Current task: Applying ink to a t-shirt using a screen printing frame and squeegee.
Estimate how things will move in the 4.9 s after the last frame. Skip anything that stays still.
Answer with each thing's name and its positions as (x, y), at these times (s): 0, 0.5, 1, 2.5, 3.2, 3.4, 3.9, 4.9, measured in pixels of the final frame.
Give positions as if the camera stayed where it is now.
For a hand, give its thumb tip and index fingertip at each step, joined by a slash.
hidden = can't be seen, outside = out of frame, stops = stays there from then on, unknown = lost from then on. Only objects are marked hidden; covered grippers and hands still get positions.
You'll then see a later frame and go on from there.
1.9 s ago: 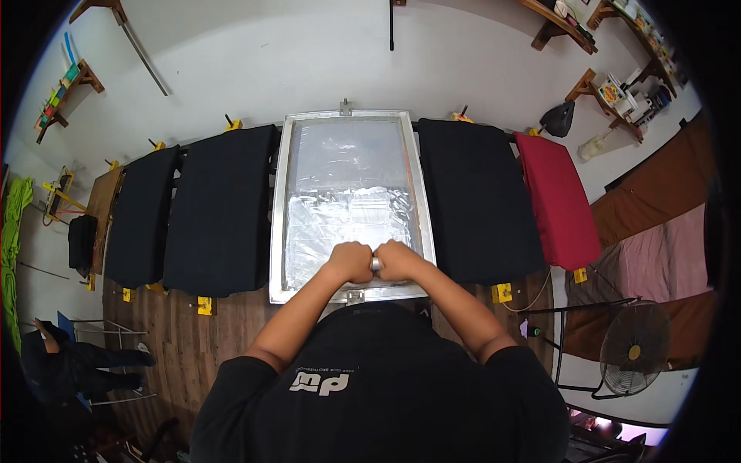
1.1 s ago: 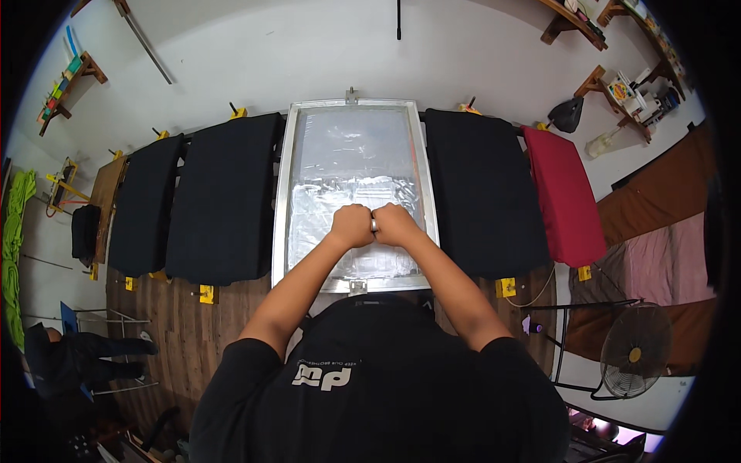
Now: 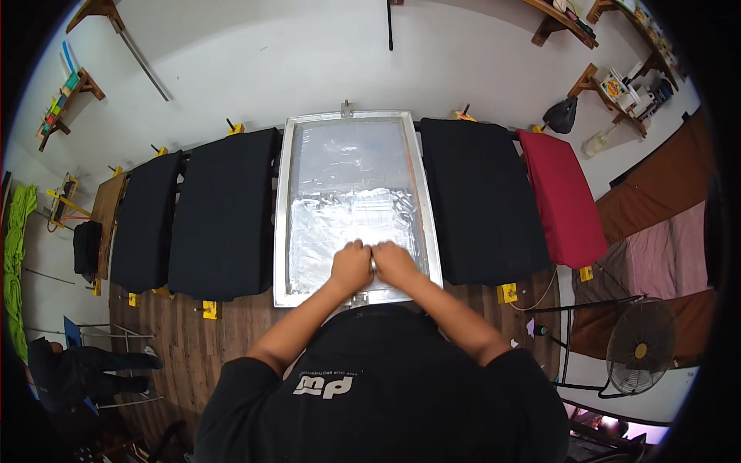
metal-handled squeegee: (372, 263) (373, 241) (376, 275) (374, 274) (373, 281) (373, 250) (379, 279) (371, 238)
left hand: (369, 263)/(365, 257) (365, 248)/(361, 243) (368, 282)/(362, 277) (370, 281)/(362, 274) (369, 285)/(363, 279) (370, 259)/(362, 252) (372, 285)/(367, 278) (368, 245)/(362, 239)
right hand: (379, 263)/(378, 258) (380, 249)/(380, 243) (381, 280)/(382, 275) (381, 280)/(383, 274) (381, 286)/(380, 278) (381, 260)/(380, 253) (384, 284)/(383, 276) (379, 245)/(380, 240)

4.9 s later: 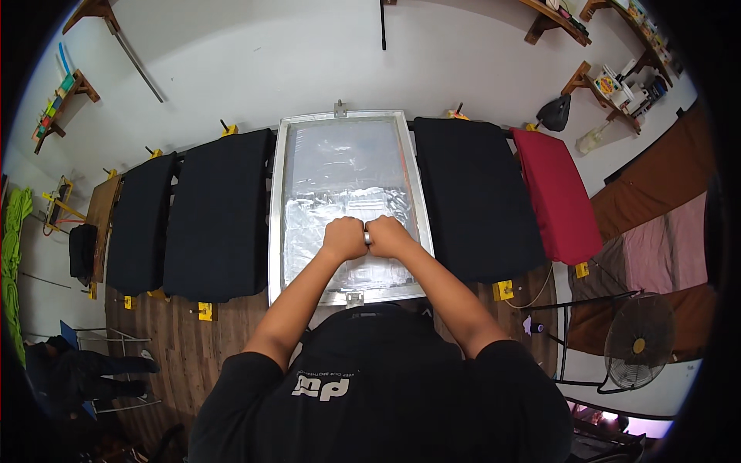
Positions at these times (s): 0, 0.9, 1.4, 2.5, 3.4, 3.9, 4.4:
metal-handled squeegee: (367, 237) (370, 278) (372, 236) (370, 268) (370, 297) stops
left hand: (363, 244)/(358, 238) (368, 279)/(363, 271) (364, 245)/(359, 241) (361, 275)/(358, 272) (364, 301)/(362, 290) (314, 280)/(294, 268) (271, 279)/(269, 298)
right hand: (375, 244)/(375, 239) (376, 277)/(375, 270) (379, 246)/(378, 239) (381, 275)/(378, 269) (377, 302)/(375, 290) (405, 297)/(415, 274) (439, 275)/(438, 288)

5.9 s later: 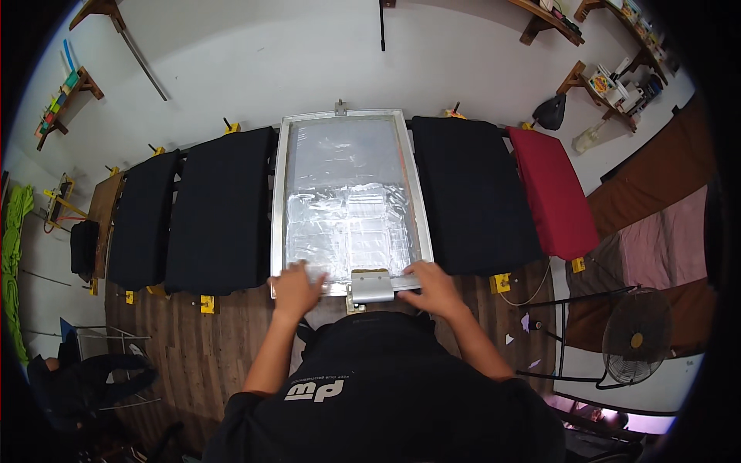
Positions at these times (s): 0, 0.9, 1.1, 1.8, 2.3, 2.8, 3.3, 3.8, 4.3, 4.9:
metal-handled squeegee: (372, 286) (368, 236) (368, 261) (372, 265) (369, 246) (368, 232) (373, 266) (369, 272) (367, 236) (367, 240)
left hand: (323, 277)/(302, 268) (362, 248)/(356, 239) (365, 262)/(362, 254) (365, 271)/(361, 263) (362, 253)/(360, 247) (360, 241)/(357, 237) (363, 275)/(359, 269) (360, 271)/(359, 264) (358, 245)/(355, 240) (358, 248)/(357, 243)
right hand: (405, 291)/(411, 270) (374, 247)/(373, 239) (374, 262)/(372, 252) (379, 269)/(378, 263) (375, 252)/(374, 248) (374, 240)/(374, 235) (378, 274)/(378, 267) (376, 269)/(373, 263) (375, 244)/(374, 238) (374, 248)/(373, 243)

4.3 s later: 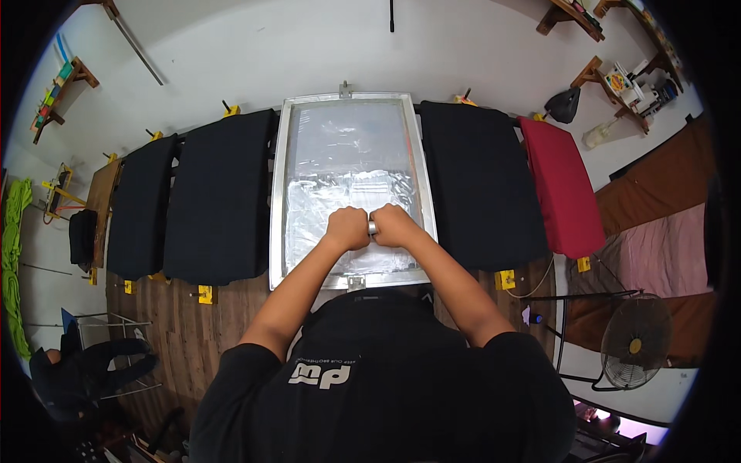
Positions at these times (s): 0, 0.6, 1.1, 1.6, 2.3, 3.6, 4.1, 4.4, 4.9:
metal-handled squeegee: (372, 228) (371, 233) (372, 234) (374, 267) (373, 250) (373, 245) (374, 257) stops
left hand: (362, 237)/(359, 231) (361, 241)/(361, 236) (362, 244)/(358, 238) (365, 273)/(361, 267) (362, 258)/(360, 254) (361, 252)/(360, 248) (363, 264)/(360, 260) stops
right hand: (379, 237)/(379, 231) (378, 241)/(377, 236) (380, 242)/(378, 237) (382, 270)/(379, 262) (381, 257)/(381, 250) (381, 251)/(380, 245) (381, 263)/(380, 257) stops

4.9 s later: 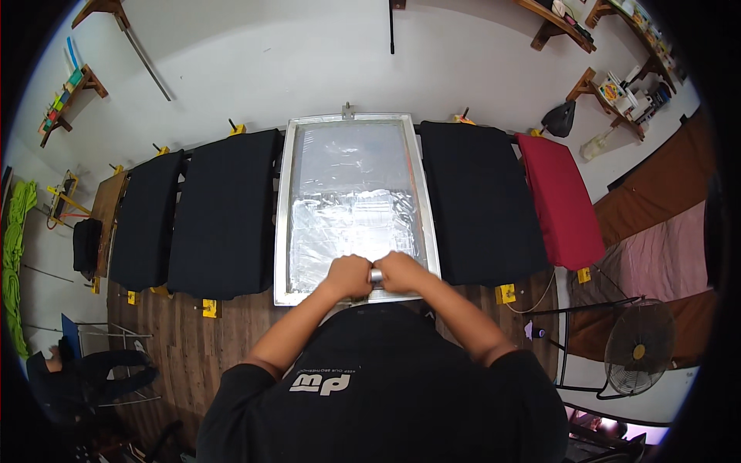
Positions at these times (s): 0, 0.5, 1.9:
metal-handled squeegee: (376, 275) (372, 253) (375, 241)
left hand: (366, 283)/(363, 279) (363, 262)/(361, 255) (365, 249)/(361, 244)
right hand: (384, 281)/(381, 273) (382, 261)/(378, 255) (382, 248)/(380, 243)

